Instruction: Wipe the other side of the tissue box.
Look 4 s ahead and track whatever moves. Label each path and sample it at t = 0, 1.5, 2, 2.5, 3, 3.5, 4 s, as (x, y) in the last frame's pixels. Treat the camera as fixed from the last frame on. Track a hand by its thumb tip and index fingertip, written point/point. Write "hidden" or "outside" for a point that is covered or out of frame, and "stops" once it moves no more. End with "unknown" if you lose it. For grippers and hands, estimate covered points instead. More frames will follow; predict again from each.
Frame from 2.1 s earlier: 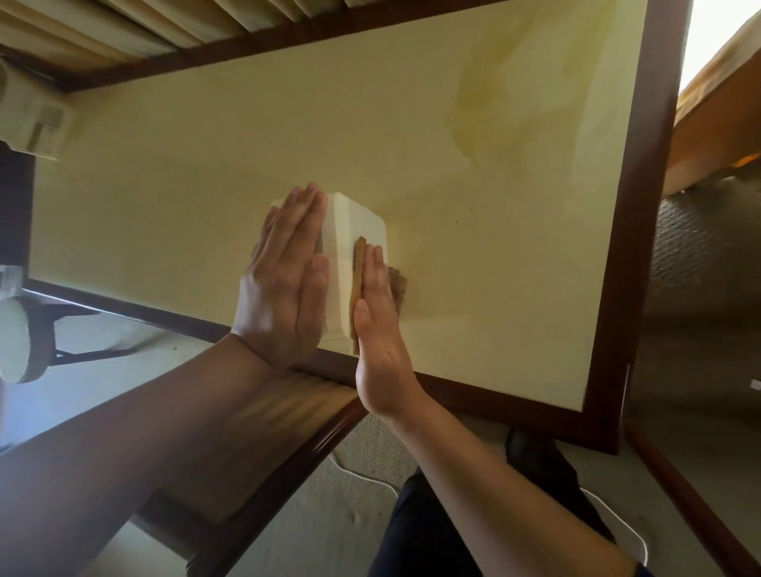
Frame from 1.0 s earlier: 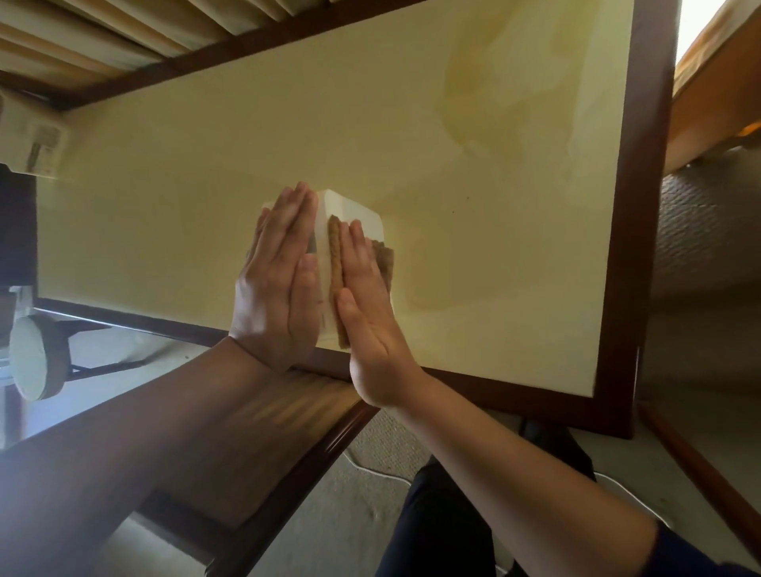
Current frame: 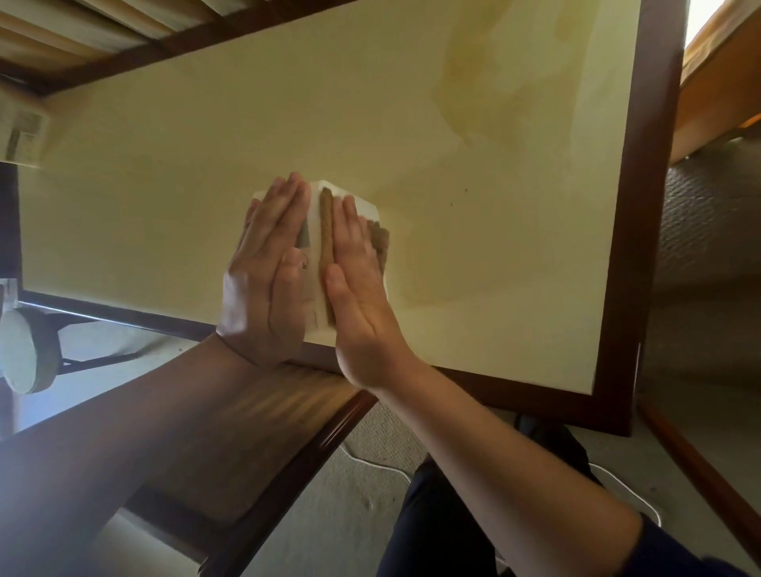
white tissue box with wooden lid: (312, 252) (317, 254) (309, 264) (266, 274) (275, 270) (319, 252) (242, 228)
folded brown cloth: (335, 247) (326, 319) (686, 183) (532, 295) stops
left hand: (288, 245)/(297, 196) (288, 244)/(297, 189) (289, 244)/(300, 188) (243, 240)/(258, 180) (257, 258)/(266, 202) (348, 249)/(303, 162) (264, 226)/(235, 153)
right hand: (335, 263)/(339, 207) (358, 344)/(343, 273) (651, 244)/(664, 178) (316, 289)/(332, 226) (278, 311)/(317, 194) (357, 266)/(400, 179) (287, 244)/(312, 189)

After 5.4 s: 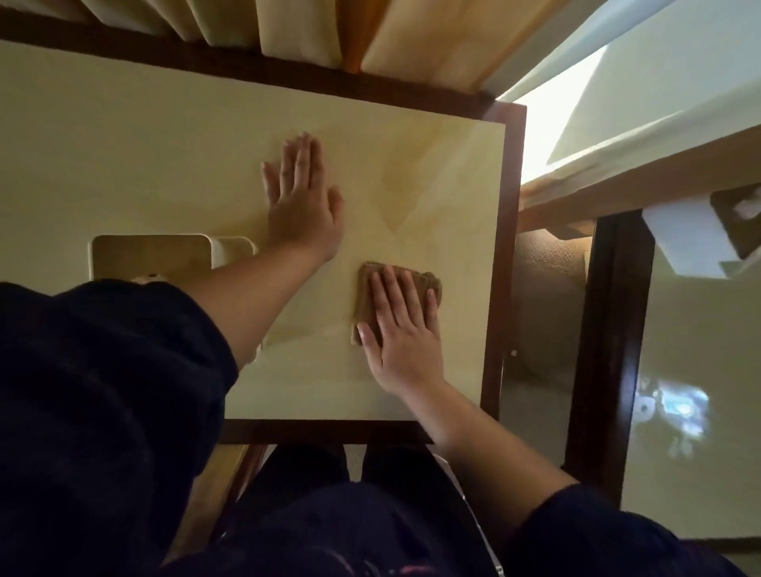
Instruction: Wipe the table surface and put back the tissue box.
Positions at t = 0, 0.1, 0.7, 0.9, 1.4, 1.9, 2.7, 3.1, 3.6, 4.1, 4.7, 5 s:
folded brown cloth: (396, 301) (401, 259) (400, 147) (395, 191) (420, 174) (494, 125) (484, 146) (384, 172) (394, 275) (489, 166) (428, 194) (415, 357)
right hand: (365, 322)/(381, 277) (367, 280)/(386, 235) (364, 168)/(382, 121) (364, 216)/(374, 168) (384, 188)/(399, 143) (461, 115)/(487, 80) (462, 141)/(502, 110) (362, 202)/(356, 154) (372, 310)/(365, 263) (451, 157)/(479, 119) (378, 172)/(399, 126) (372, 333)/(386, 287)

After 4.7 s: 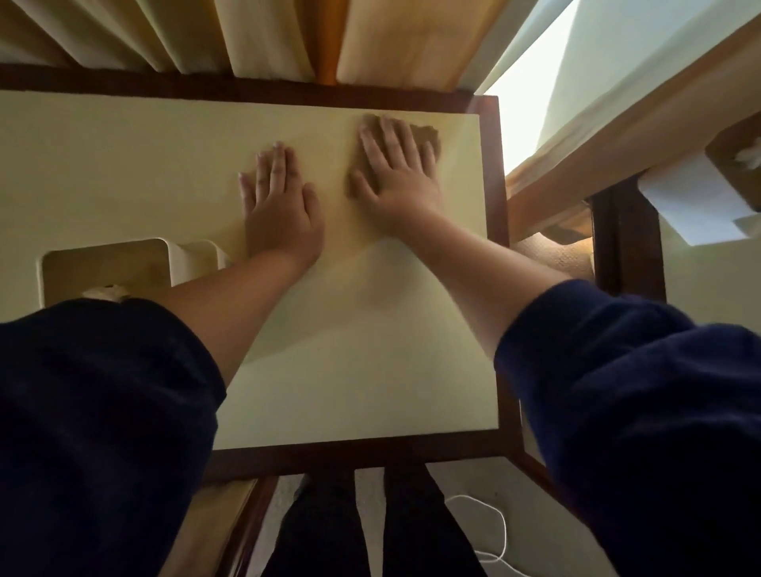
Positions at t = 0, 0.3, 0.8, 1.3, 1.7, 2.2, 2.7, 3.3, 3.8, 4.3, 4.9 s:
white tissue box with wooden lid: (121, 274) (121, 274) (121, 274) (146, 316) (208, 361) (199, 367) (204, 363) (202, 364) (207, 362) (217, 353) (385, 191)
folded brown cloth: (395, 152) (406, 308) (424, 351) (414, 381) stops
left hand: (305, 185)/(283, 149) (322, 187)/(285, 149) (249, 366)/(253, 320) (109, 385)/(64, 339) (155, 387)/(173, 368) (109, 383)/(119, 374) (119, 380)/(134, 343) (99, 382)/(128, 358) (110, 382)/(127, 350) (169, 441)/(87, 318) (325, 213)/(369, 64)
right hand: (355, 170)/(372, 124) (366, 336)/(376, 285) (334, 373)/(364, 321) (153, 284)/(176, 241) (208, 385)/(278, 294) (196, 356)/(190, 332) (189, 368)/(178, 339) (201, 341)/(203, 323) (201, 344)/(194, 333) (254, 390)/(207, 255) (399, 244)/(481, 127)

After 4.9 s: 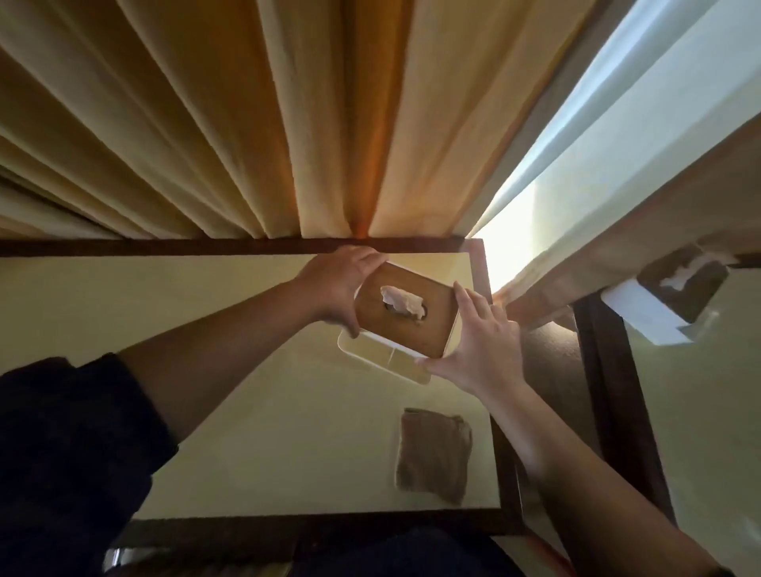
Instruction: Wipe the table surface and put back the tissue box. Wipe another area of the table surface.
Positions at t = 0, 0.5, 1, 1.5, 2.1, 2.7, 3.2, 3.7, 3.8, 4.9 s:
white tissue box with wooden lid: (400, 316) (448, 275) (455, 270) stops
folded brown cloth: (433, 453) (433, 453) (433, 453) (421, 454) (264, 414) (398, 349) (282, 432) (489, 442) (465, 449) (335, 473)
left hand: (360, 338)/(387, 250) (425, 284)/(443, 213) (334, 426)/(320, 374) (268, 497)/(241, 456) (207, 477)/(192, 442) (212, 475)/(192, 440) (209, 477)/(193, 441) (210, 477)/(190, 441) stops
right hand: (407, 357)/(457, 282) (461, 306)/(515, 252) (437, 450)/(433, 400) (414, 493)/(397, 449) (233, 450)/(232, 410) (364, 366)/(380, 333) (247, 468)/(255, 424) (453, 445)/(485, 424) (423, 448)/(460, 431) (292, 492)/(326, 454)

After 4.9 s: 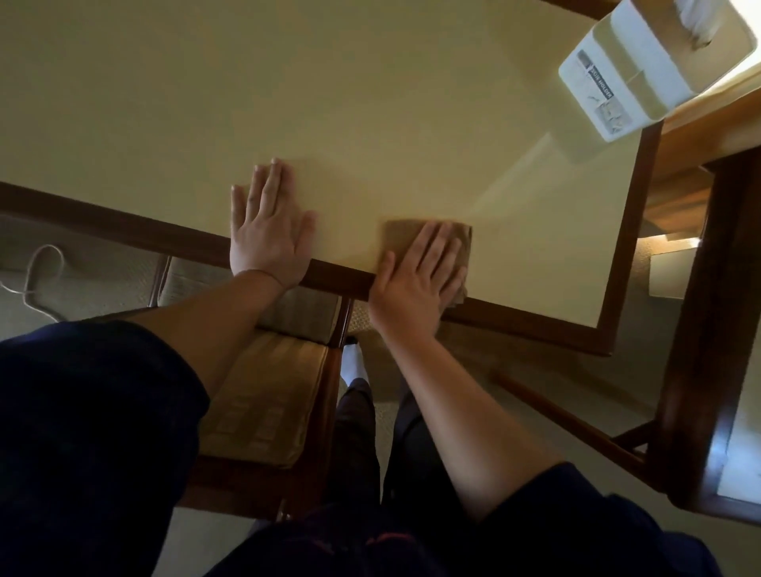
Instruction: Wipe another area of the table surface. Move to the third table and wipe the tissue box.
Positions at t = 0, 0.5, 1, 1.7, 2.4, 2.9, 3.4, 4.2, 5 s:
folded brown cloth: (424, 259) (436, 283) (522, 300) outside hidden hidden hidden outside outside
left hand: (307, 212)/(282, 170) (417, 255)/(420, 244) (487, 284)/(490, 280) (527, 496)/(552, 481) unknown
right hand: (392, 254)/(438, 225) (462, 262)/(461, 266) (563, 289)/(561, 280) outside unknown

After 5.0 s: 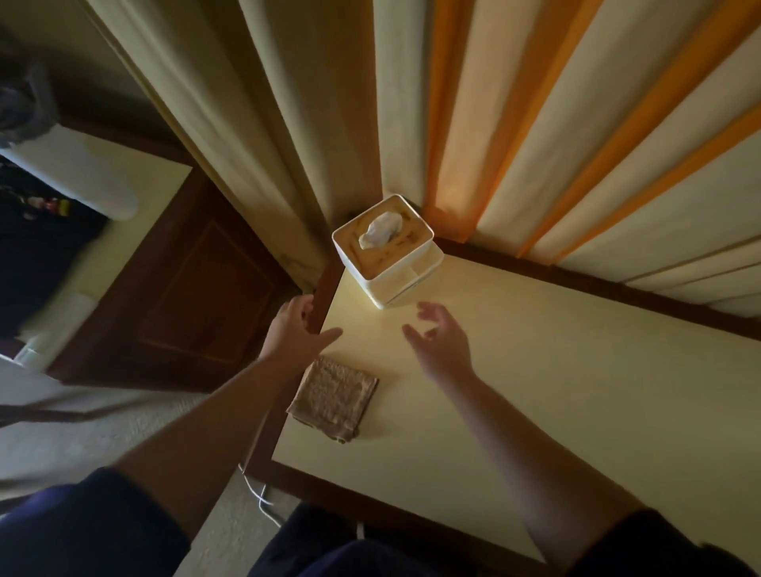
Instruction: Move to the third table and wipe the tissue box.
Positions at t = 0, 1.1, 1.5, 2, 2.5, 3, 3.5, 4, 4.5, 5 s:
folded brown cloth: (334, 399) (334, 399) (334, 399) (328, 396) (323, 403) (308, 407) (447, 490) (494, 490) (476, 474) (473, 471)
white tissue box with stained wooden lid: (386, 249) (453, 383) (451, 416) stops
left hand: (341, 330)/(312, 298) (418, 414)/(420, 321) (403, 444)/(415, 342) (314, 377)/(323, 346) (317, 387)/(334, 371) (311, 395)/(329, 359) (408, 452)/(412, 453) (465, 485)/(467, 486) (442, 421)/(448, 416) (464, 412)/(459, 412)
right hand: (404, 327)/(415, 308) (478, 436)/(505, 420) (468, 468)/(508, 449) (317, 431)/(327, 395) (321, 432)/(350, 398) (349, 393)/(361, 384) (487, 483)/(490, 478) (486, 455)/(498, 440) (484, 455)/(478, 436) (484, 453)/(480, 443)

